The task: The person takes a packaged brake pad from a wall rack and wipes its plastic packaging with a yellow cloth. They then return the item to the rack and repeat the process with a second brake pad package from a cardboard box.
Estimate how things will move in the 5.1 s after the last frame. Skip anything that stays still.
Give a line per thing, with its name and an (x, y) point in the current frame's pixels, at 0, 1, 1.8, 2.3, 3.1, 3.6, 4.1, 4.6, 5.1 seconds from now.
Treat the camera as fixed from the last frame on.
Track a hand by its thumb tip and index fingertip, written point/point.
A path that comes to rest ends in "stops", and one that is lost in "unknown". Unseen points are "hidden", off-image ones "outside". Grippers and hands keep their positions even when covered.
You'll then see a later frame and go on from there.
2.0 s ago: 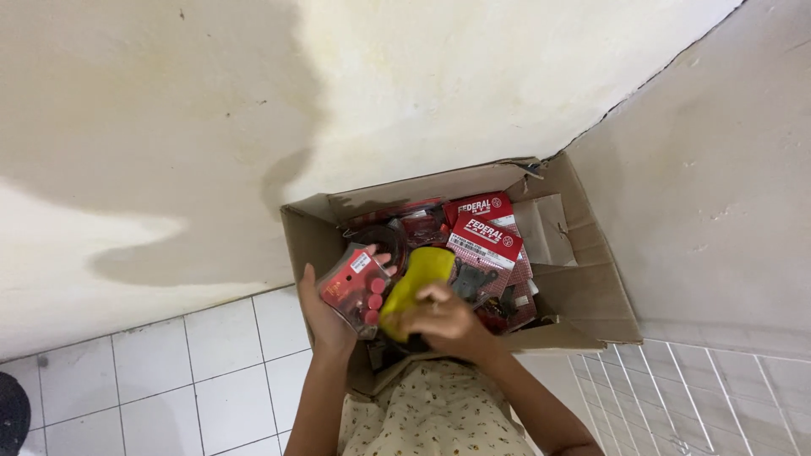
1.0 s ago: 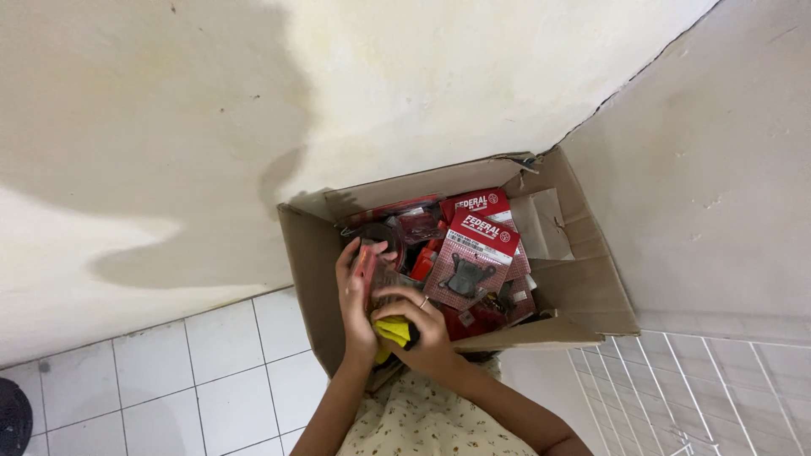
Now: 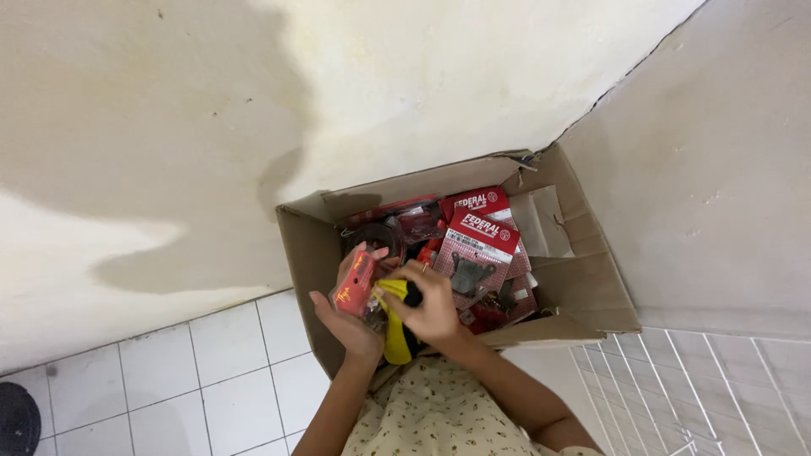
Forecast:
red blister pack of rollers: (362, 289) (348, 295) (339, 291) (381, 274) (380, 285) (358, 300) (354, 288) (332, 300) (367, 285)
yellow and black cloth: (397, 317) (376, 320) (403, 310) (415, 294) (388, 330) (397, 331) (387, 334) (408, 335) (392, 329)
left hand: (311, 290)/(365, 247) (328, 276)/(370, 252) (283, 290)/(332, 245) (350, 279)/(396, 259) (341, 281)/(389, 259) (320, 293)/(363, 259) (349, 281)/(320, 253) (313, 300)/(314, 249) (330, 292)/(362, 244)
right hand: (377, 300)/(383, 290) (353, 285)/(379, 273) (399, 315)/(411, 285) (385, 315)/(376, 296) (375, 332)/(374, 307) (389, 310)/(397, 297) (380, 321)/(385, 312) (407, 301)/(404, 297) (373, 301)/(383, 295)

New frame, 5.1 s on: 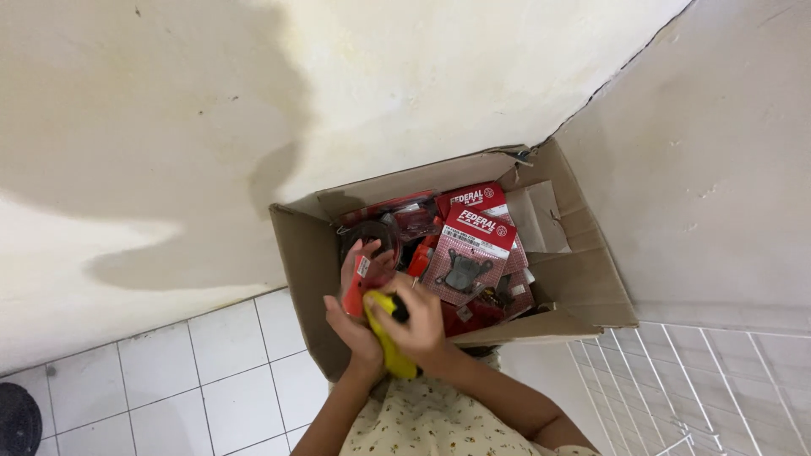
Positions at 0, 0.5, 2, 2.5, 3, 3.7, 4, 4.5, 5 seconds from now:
red blister pack of rollers: (365, 285) (362, 297) hidden hidden outside hidden hidden hidden hidden
left hand: (328, 293)/(360, 244) (368, 291)/(397, 275) unknown
right hand: (371, 301)/(381, 295) (380, 286)/(383, 288) unknown

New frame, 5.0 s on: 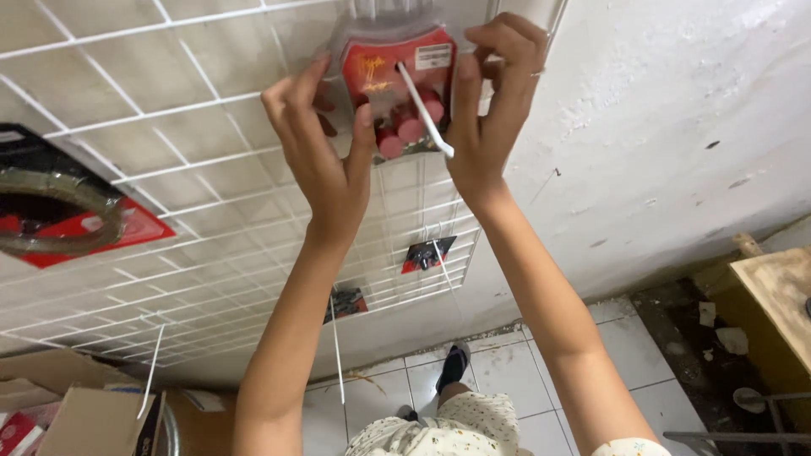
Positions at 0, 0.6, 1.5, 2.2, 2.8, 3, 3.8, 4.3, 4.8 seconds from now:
red blister pack of rollers: (403, 92) (338, 108) hidden hidden hidden hidden hidden hidden hidden
left hand: (369, 107)/(323, 71) (225, 293)/(212, 281) outside outside outside outside outside outside outside
right hand: (463, 60)/(470, 46) (373, 283)/(383, 283) outside outside outside outside outside outside outside

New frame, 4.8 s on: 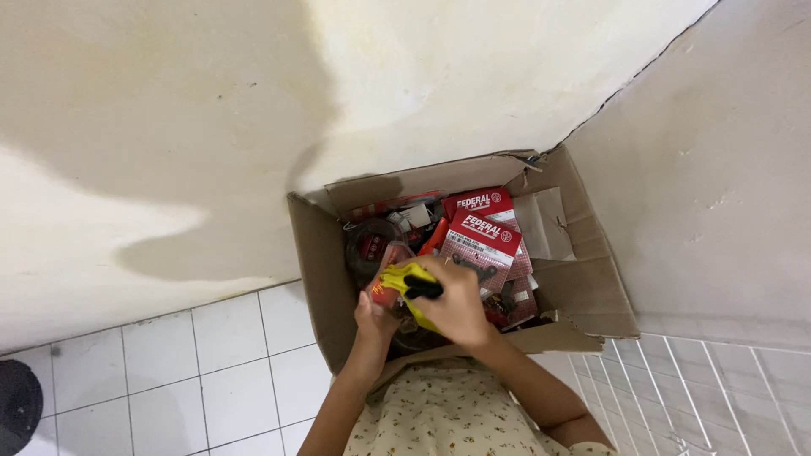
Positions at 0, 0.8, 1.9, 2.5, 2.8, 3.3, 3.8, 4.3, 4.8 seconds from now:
yellow and black cloth: (413, 290) (422, 274) (425, 270) (431, 279) (428, 281) (405, 321) (409, 307) (436, 272) (427, 286)
red blister pack of rollers: (389, 282) (387, 277) (398, 277) (391, 275) (381, 273) (378, 264) (388, 265) (402, 281) (375, 266)
left hand: (355, 289)/(388, 266) (363, 288)/(386, 275) (377, 279)/(409, 276) (358, 275)/(397, 263) (344, 275)/(387, 264) (339, 278)/(372, 265) (350, 279)/(384, 256) (366, 284)/(395, 251) (345, 276)/(374, 248)
right hand: (408, 295)/(400, 269) (417, 271)/(418, 248) (425, 278)/(419, 257) (430, 282)/(429, 258) (425, 289)/(424, 271) (409, 314)/(402, 297) (409, 311)/(394, 288) (430, 270)/(423, 245) (423, 278)/(415, 254)

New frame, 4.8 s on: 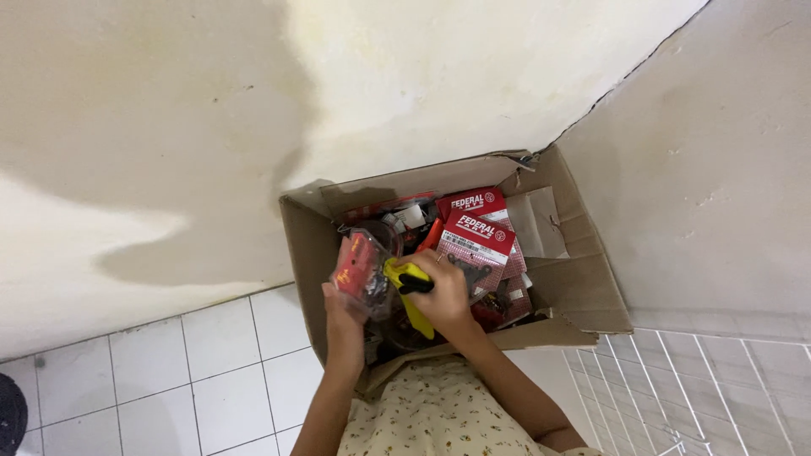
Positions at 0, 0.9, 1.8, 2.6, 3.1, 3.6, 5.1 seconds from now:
yellow and black cloth: (412, 289) (409, 285) (392, 322) (408, 278) (389, 306) (417, 276) (403, 302)
red blister pack of rollers: (362, 272) (366, 266) (372, 267) (379, 278) (381, 255) (383, 281) (392, 263)
left hand: (331, 282)/(359, 254) (321, 271)/(355, 252) (326, 272)/(367, 254) (350, 271)/(378, 246) (354, 277)/(376, 255) (356, 282)/(386, 248) (361, 272)/(392, 251)
right hand: (408, 281)/(400, 258) (410, 288)/(399, 267) (390, 316)/(385, 286) (393, 272)/(398, 252) (386, 294)/(382, 269) (409, 278)/(407, 255) (404, 294)/(397, 273)

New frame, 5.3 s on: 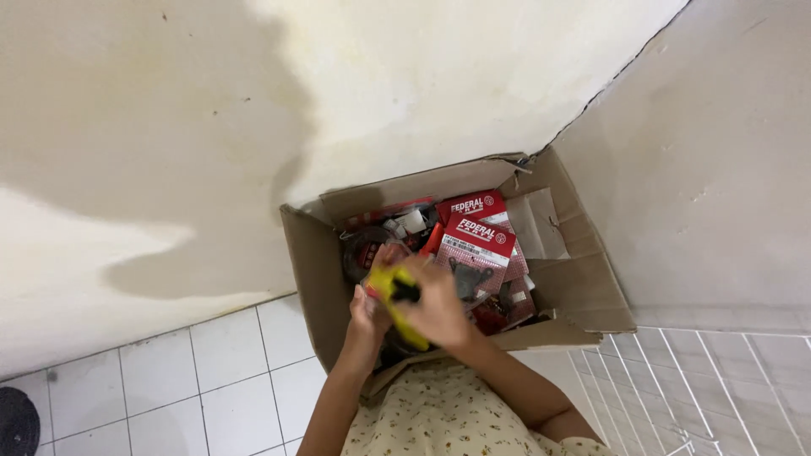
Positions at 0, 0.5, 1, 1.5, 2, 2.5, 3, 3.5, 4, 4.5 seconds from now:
yellow and black cloth: (398, 298) (404, 281) (385, 306) (385, 315) (400, 277) (411, 285) (406, 284) (402, 295) (410, 266) (387, 316)
red blister pack of rollers: (383, 270) (375, 282) (383, 261) (381, 267) (370, 293) (363, 280) (383, 281) (377, 264) (380, 278) (374, 265)
left hand: (355, 282)/(385, 264) (349, 282)/(377, 259) (346, 284)/(373, 257) (344, 290)/(371, 263) (334, 290)/(364, 260) (327, 283)/(364, 260) (345, 282)/(378, 277) (351, 270)/(387, 262) (353, 277)/(381, 250) (340, 279)/(371, 244)
right hand: (394, 289)/(395, 267) (396, 282)/(391, 262) (392, 296)/(387, 272) (386, 303)/(376, 277) (395, 276)/(389, 254) (408, 285)/(403, 259) (417, 294)/(404, 264) (393, 293)/(388, 267) (395, 269)/(397, 245) (385, 305)/(376, 280)

